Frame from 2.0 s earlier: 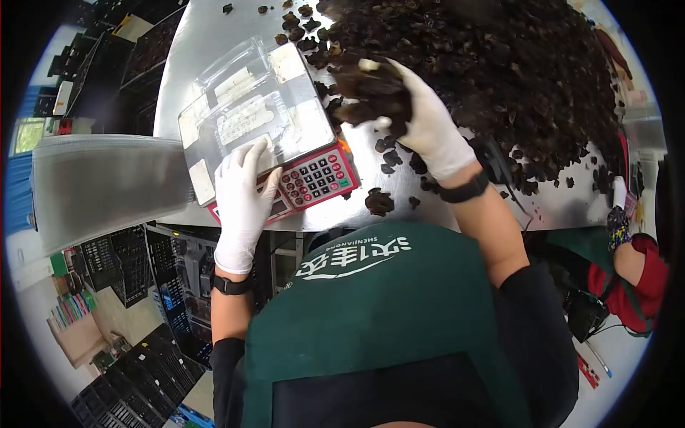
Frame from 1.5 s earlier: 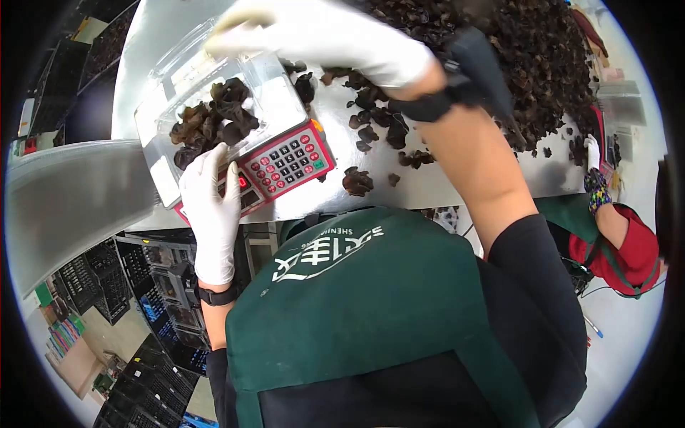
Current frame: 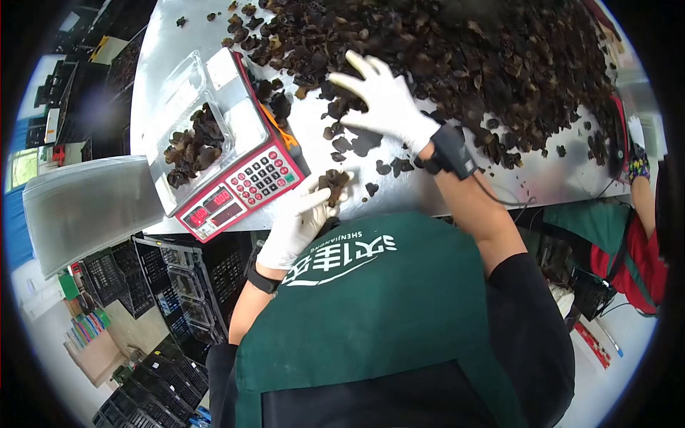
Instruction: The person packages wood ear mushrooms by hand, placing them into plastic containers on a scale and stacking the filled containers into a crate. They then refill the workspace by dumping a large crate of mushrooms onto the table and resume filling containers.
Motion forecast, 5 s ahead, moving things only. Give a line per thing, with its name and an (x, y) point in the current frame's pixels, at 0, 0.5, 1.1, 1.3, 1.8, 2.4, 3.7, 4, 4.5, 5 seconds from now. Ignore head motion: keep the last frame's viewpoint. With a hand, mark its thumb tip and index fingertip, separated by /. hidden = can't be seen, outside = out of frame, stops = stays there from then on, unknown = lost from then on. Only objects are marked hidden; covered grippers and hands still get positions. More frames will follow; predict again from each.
clear plastic clamshell container: (190, 131) (190, 131) (190, 131) (190, 131) (190, 131) (190, 131) (215, 127) (191, 137) stops
brown wood ear mushroom piece: (334, 185) (317, 183) (171, 158) (154, 164) hidden hidden hidden hidden hidden hidden
handful of wood ear mushrooms: hidden (366, 78) (303, 67) (216, 105) (205, 140) (205, 140) hidden hidden hidden hidden
left hand: (326, 190)/(341, 173) (320, 193)/(330, 169) (187, 171)/(167, 142) (178, 162)/(149, 142) (149, 177)/(138, 172) (145, 170)/(139, 162) (151, 123)/(141, 118) (135, 187)/(127, 164) (112, 185)/(110, 162) (111, 171)/(91, 163)
right hand: (346, 116)/(336, 74) (355, 75)/(360, 67) (260, 32)/(247, 45) (169, 92)/(172, 103) (177, 141)/(148, 109) (481, 171)/(476, 183) (215, 147)/(221, 127) (210, 118)/(216, 125) (185, 139)/(174, 129) (184, 127)/(176, 118)

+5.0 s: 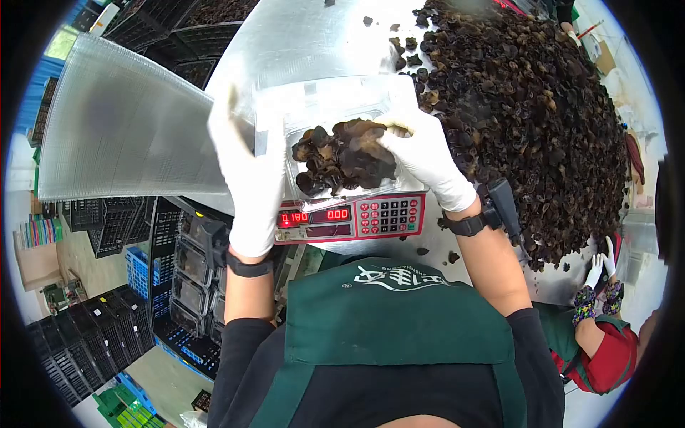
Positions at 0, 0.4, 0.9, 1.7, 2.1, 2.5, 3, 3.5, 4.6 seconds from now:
clear plastic clamshell container: (340, 141) (340, 141) (340, 141) (340, 141) (340, 141) (340, 141) (340, 141) (340, 144) (343, 158)
wood ear mushroom scrap: hidden hidden (380, 158) (504, 231) hidden hidden hidden hidden hidden
dark wood ear mushroom piece: hidden hidden hidden hidden hidden (467, 221) (454, 162) hidden hidden
left hand: (266, 118)/(238, 85) (324, 141)/(332, 127) (369, 161)/(381, 155) (373, 165)/(386, 143) (371, 167)/(376, 140) (343, 162)/(351, 127) (293, 166)/(288, 134) (266, 127)/(254, 100) (294, 204)/(284, 165)
right hand: (380, 137)/(372, 120) (384, 135)/(367, 109) (380, 167)/(383, 160) (511, 236)/(508, 229) (513, 285)/(528, 273) (474, 230)/(475, 216) (461, 169)/(455, 160) (371, 153)/(362, 114) (403, 170)/(397, 142)

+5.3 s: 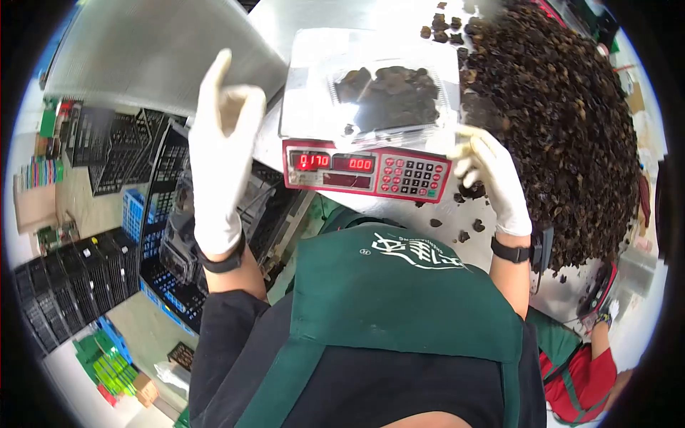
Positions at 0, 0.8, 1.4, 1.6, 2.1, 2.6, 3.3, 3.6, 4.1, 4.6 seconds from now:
clear plastic clamshell container: (390, 102) (413, 127) (214, 204) (240, 204) hidden hidden hidden hidden hidden hidden
handful of wood ear mushrooms: hidden hidden hidden hidden hidden hidden hidden (518, 120) (526, 105) (413, 101)
left hand: (256, 99)/(229, 57) (376, 178)/(354, 160) (207, 231)/(211, 218) (235, 218)/(229, 213) (82, 23)/(84, 19) unknown
right hand: (472, 139)/(456, 131) (438, 187)/(435, 189) (367, 186)/(354, 173) (399, 180)/(386, 168) (472, 203)/(463, 194) (516, 178)/(538, 158) (505, 122)/(518, 102) (519, 124)/(524, 110) (531, 106)/(531, 92) (413, 108)/(401, 74)

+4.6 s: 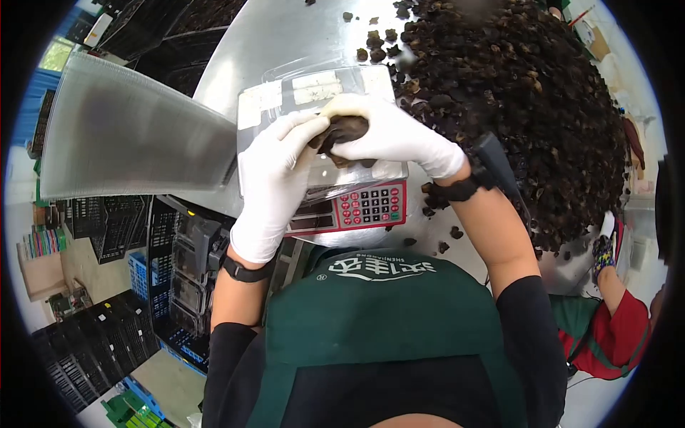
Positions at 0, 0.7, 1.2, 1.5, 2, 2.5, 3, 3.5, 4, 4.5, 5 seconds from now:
handful of wood ear mushrooms: (345, 137) (343, 131) (330, 150) (316, 162) (345, 147) stops
left hand: (317, 143)/(325, 119) (310, 160)/(309, 150) (292, 180)/(287, 177) (285, 189)/(282, 188) (315, 201)/(317, 187) (411, 261)/(434, 223) (360, 158)/(364, 129) (352, 178)/(364, 145) (348, 185)/(360, 162) (345, 182)/(351, 155) (326, 143)/(317, 126)
right hand: (338, 148)/(320, 119) (330, 114)/(320, 105) (336, 166)/(313, 127) (330, 173)/(302, 129) (322, 191)/(312, 167) (413, 207)/(390, 215) (510, 269)/(509, 260) (377, 177)/(379, 162) (367, 180)/(372, 171) (375, 199)/(381, 188) (489, 118)/(499, 88)

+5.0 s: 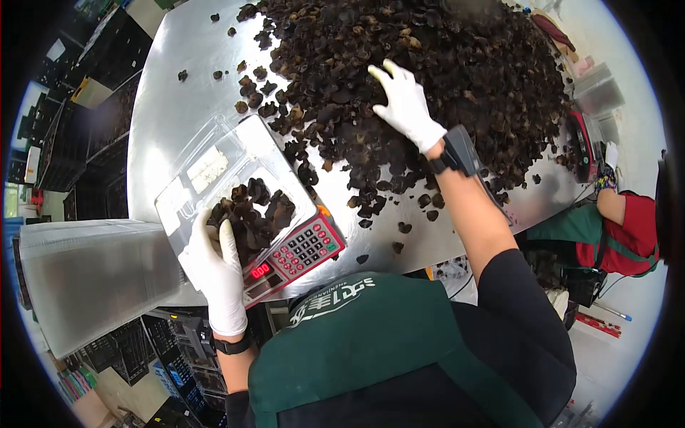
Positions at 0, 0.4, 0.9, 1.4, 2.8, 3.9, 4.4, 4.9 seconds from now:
small bunch of wood ear mushrooms: hidden (353, 78) (312, 140) (258, 201) hidden hidden hidden hidden
left hand: (226, 225)/(212, 213) (211, 241)/(199, 222) (188, 257)/(179, 242) (192, 277)/(183, 262) (197, 276)/(190, 264) (179, 219)/(168, 205) (179, 186)/(162, 177) (205, 277)/(202, 251)
right hand: (380, 103)/(373, 69) (347, 85)/(346, 74) (298, 137)/(289, 140) (280, 150)/(271, 118) (282, 188)/(268, 183) (389, 129)/(377, 135) (274, 270)/(255, 265) (296, 200)/(283, 178)

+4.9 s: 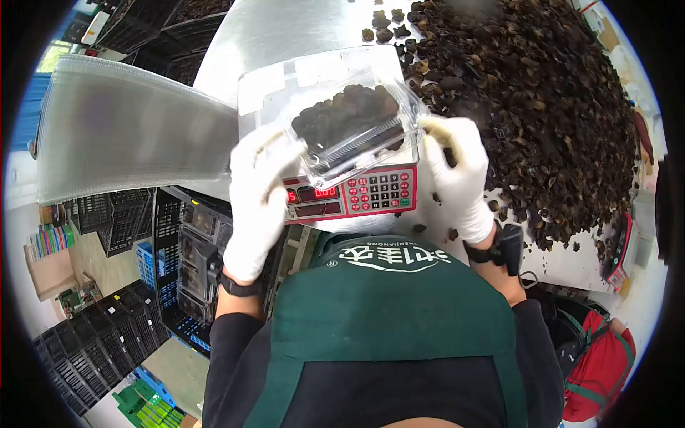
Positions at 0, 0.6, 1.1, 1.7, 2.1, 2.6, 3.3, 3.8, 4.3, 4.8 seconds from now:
clear plastic clamshell container: (351, 126) (373, 128) (214, 258) (229, 282) hidden hidden hidden hidden hidden hidden
clear plastic clamshell container: hidden hidden hidden hidden hidden hidden (188, 64) (349, 103) (351, 94) (338, 102)
handful of wood ear mushrooms: hidden hidden hidden hidden hidden hidden hidden hidden (488, 126) (497, 107)
left hand: (281, 169)/(299, 139) (309, 203)/(286, 164) (182, 298)/(177, 277) (220, 285)/(223, 282) (69, 231)/(47, 218) (39, 142)/(42, 137) (165, 182)/(173, 165) (315, 171)/(330, 142) (324, 174)/(337, 148) (302, 148)/(298, 113)
right hand: (423, 140)/(427, 113) (423, 153)/(417, 140) (341, 189)/(331, 177) (392, 170)/(375, 166) (459, 163)/(443, 155) (495, 194)/(506, 175) (543, 160)/(546, 153) (507, 146)/(517, 136) (483, 126)/(485, 118) (491, 92)/(483, 88)

